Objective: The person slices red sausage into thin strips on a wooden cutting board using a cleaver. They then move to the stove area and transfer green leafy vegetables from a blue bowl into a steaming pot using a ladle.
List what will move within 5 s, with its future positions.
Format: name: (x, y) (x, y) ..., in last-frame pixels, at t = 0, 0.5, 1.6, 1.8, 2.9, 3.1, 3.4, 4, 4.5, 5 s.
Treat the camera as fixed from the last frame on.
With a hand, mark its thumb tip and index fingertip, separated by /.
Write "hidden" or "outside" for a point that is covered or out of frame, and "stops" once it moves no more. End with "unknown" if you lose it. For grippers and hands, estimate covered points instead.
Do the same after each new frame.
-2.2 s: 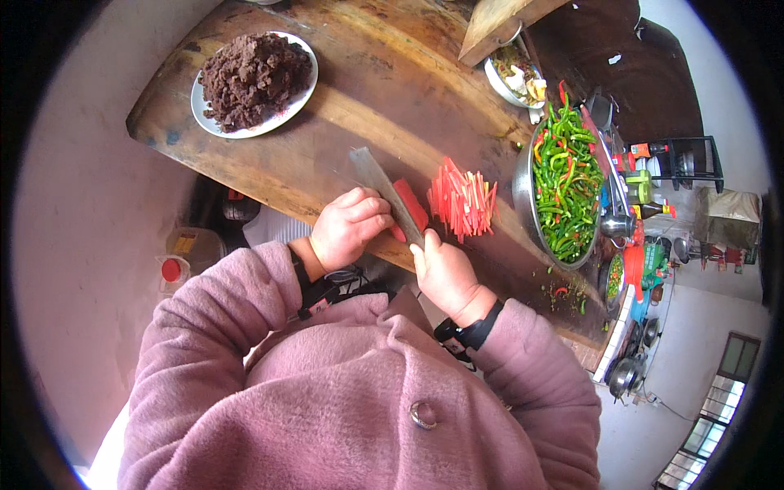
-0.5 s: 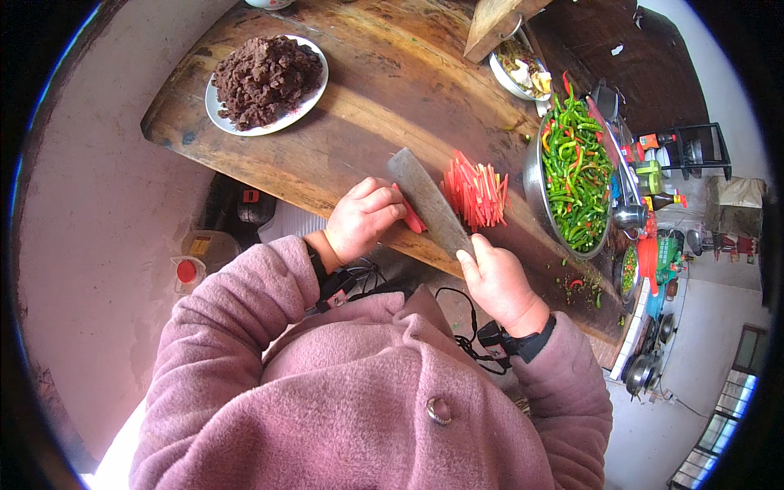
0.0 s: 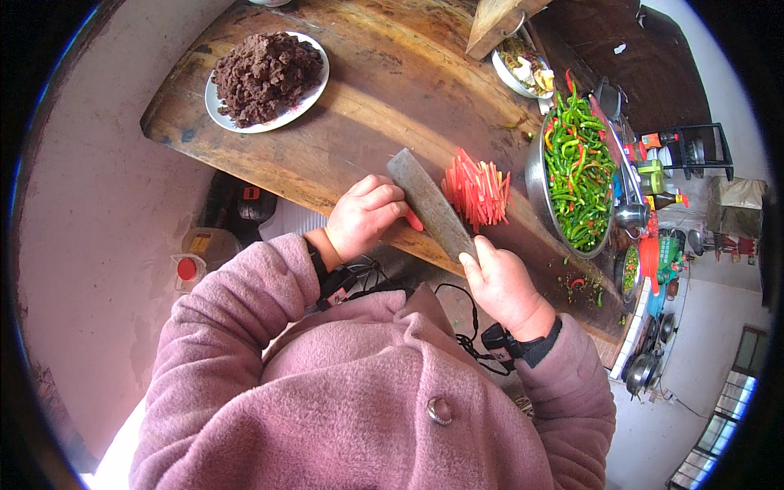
steel cleaver with yellow handle: (430, 205) (428, 203) (403, 180) (400, 181) (488, 219) (489, 218) (490, 217) (492, 216) (491, 216) (458, 212)
red sausage piece: (410, 217) (410, 218) (410, 216) (410, 215) (413, 210) (412, 212) (402, 215) (352, 157) stops
red sausage piece: (427, 194) (427, 194) (427, 194) (427, 194) (427, 194) (427, 194) (427, 194) (425, 201) (426, 216) (417, 210)
left hand: (396, 218)/(407, 209) (396, 219)/(407, 208) (396, 222)/(406, 210) (397, 220)/(406, 211) (395, 212)/(419, 195) (396, 213)/(416, 199) (386, 215)/(398, 205) (406, 198)/(426, 184) (411, 217)/(428, 209) (390, 225)/(408, 212)
right hand: (462, 257)/(473, 249) (461, 256)/(473, 248) (428, 232)/(441, 231) (424, 232)/(438, 234) (486, 261)/(483, 263) (486, 260)/(483, 263) (488, 259)/(485, 262) (488, 258)/(487, 262) (488, 258)/(486, 263) (476, 264)/(487, 268)

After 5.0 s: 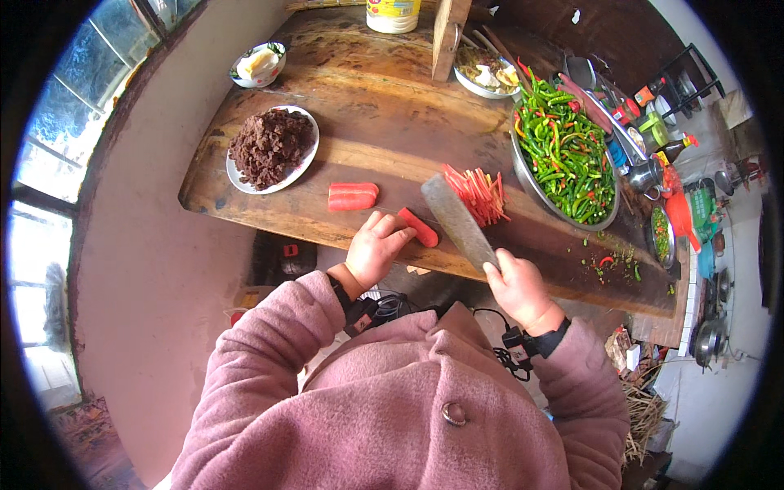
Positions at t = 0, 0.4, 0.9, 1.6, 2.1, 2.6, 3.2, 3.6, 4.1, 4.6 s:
steel cleaver with yellow handle: (458, 222) (440, 222) (439, 220) (431, 222) (433, 224) (429, 217) (427, 220) (433, 222) (424, 220) (433, 226)
right hand: (486, 265)/(499, 267) (474, 260)/(485, 260) (475, 261)/(486, 263) (458, 261)/(470, 261) (464, 265)/(479, 262) (461, 258)/(474, 258) (453, 259)/(467, 259) (464, 265)/(479, 262) (451, 261)/(464, 254) (465, 267)/(479, 261)

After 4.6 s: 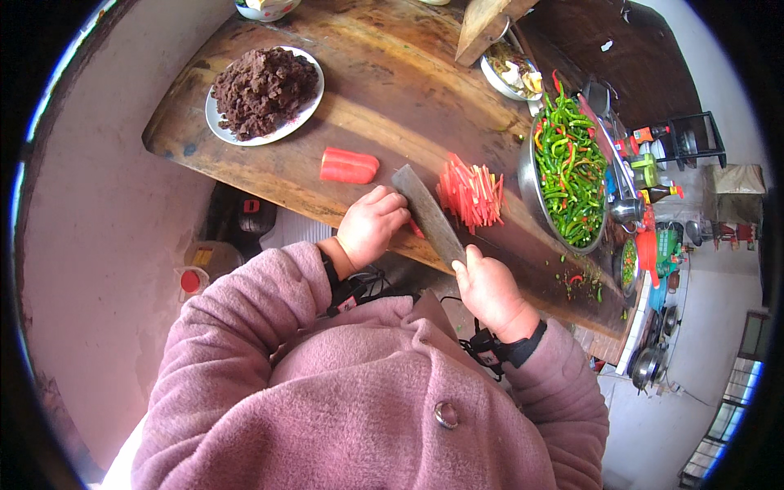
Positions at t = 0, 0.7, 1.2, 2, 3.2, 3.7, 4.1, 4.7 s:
steel cleaver with yellow handle: (428, 214) (435, 198) (437, 202) (439, 203) (426, 214) (422, 211) stops
red sausage piece: (349, 167) (349, 167) (356, 168) (404, 214) (409, 220) stops
left hand: (399, 227)/(406, 217) (399, 222)/(407, 215) (351, 184)/(356, 149) (391, 231)/(411, 207) (396, 227)/(405, 207) (392, 225)/(406, 208) stops
right hand: (454, 264)/(467, 260) (451, 250)/(465, 250) (460, 245)/(472, 247) (464, 249)/(477, 248) (456, 259)/(468, 263) stops

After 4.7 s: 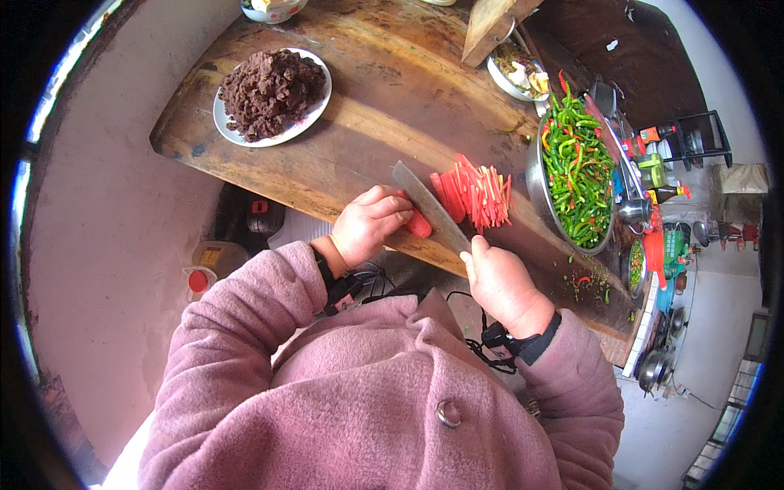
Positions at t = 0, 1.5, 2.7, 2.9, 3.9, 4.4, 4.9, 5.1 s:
steel cleaver with yellow handle: (431, 208) (428, 208) (415, 198) (423, 205) (423, 207) (406, 193) (415, 200) (412, 198)
right hand: (463, 256)/(476, 257) (460, 258)/(474, 257) (444, 248)/(457, 247) (456, 256)/(470, 256) (455, 256)/(469, 254) (427, 244)/(441, 242) (445, 249)/(457, 248) (441, 247)/(454, 246)

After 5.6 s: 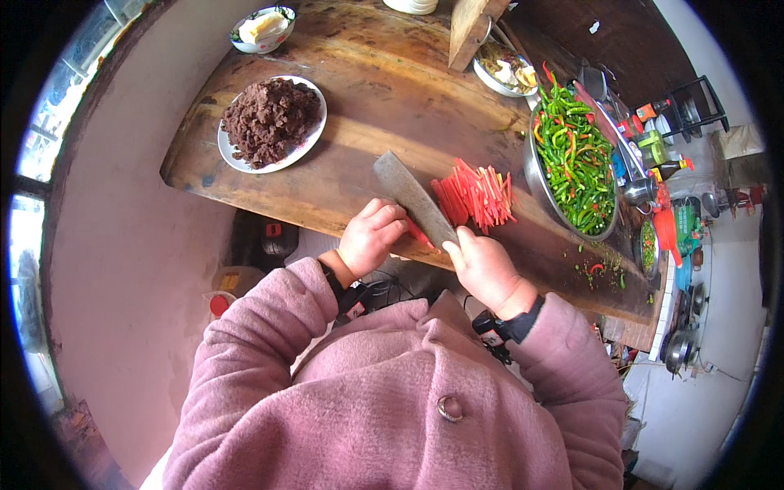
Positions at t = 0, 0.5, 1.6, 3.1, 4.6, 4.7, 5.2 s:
steel cleaver with yellow handle: (414, 200) (412, 203) (475, 210) (522, 209) (534, 233) (534, 233) hidden
red sausage piece: (416, 233) (416, 236) (440, 218) (440, 218) (440, 218) (440, 218) hidden
left hand: (396, 239)/(408, 226) (397, 238)/(406, 226) (384, 211)/(398, 212) (381, 240)/(368, 238) (552, 340)/(551, 335) (556, 337)/(555, 333) (594, 343)/(594, 337)
right hand: (446, 246)/(458, 242) (443, 247)/(456, 245) (514, 255)/(509, 234) (546, 279)/(550, 271) (536, 453)/(529, 452) (544, 454)/(537, 454) (589, 436)/(583, 436)

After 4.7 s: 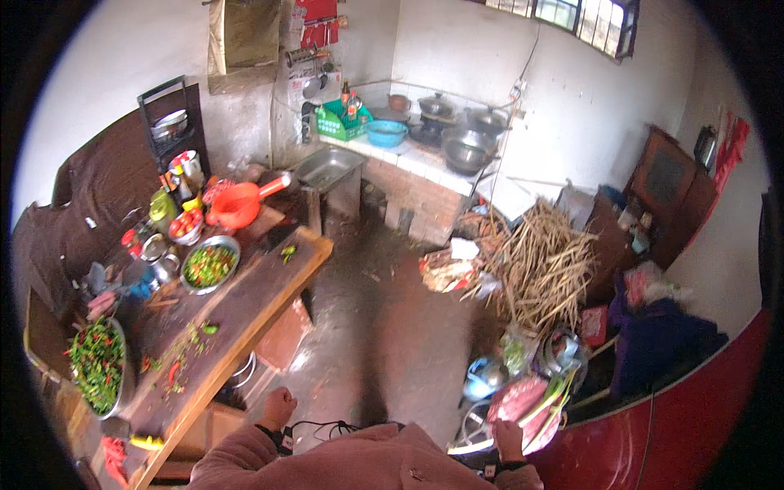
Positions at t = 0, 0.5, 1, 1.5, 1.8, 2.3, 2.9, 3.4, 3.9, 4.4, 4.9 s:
large black wok lid: (429, 132) (429, 132) (429, 132) (429, 132) (429, 132) (429, 132) (435, 138) (435, 109) (431, 100) (432, 101) (427, 116)
left hand: (295, 401)/(287, 402) (360, 324)/(351, 324) (339, 291)/(337, 297) (341, 251)/(340, 257) (335, 231)/(335, 236) (332, 240)/(331, 247) (335, 232)/(335, 236) (338, 234)/(336, 238) stops
right hand: (496, 421)/(493, 428) (515, 329)/(510, 339) (474, 227)/(472, 234) (444, 162)/(442, 164) (438, 128)/(438, 130) (437, 139)/(442, 141) (448, 144)/(452, 145) (455, 117)/(455, 119) (452, 108)/(452, 110) (451, 108)/(451, 111) (446, 120)/(447, 123)

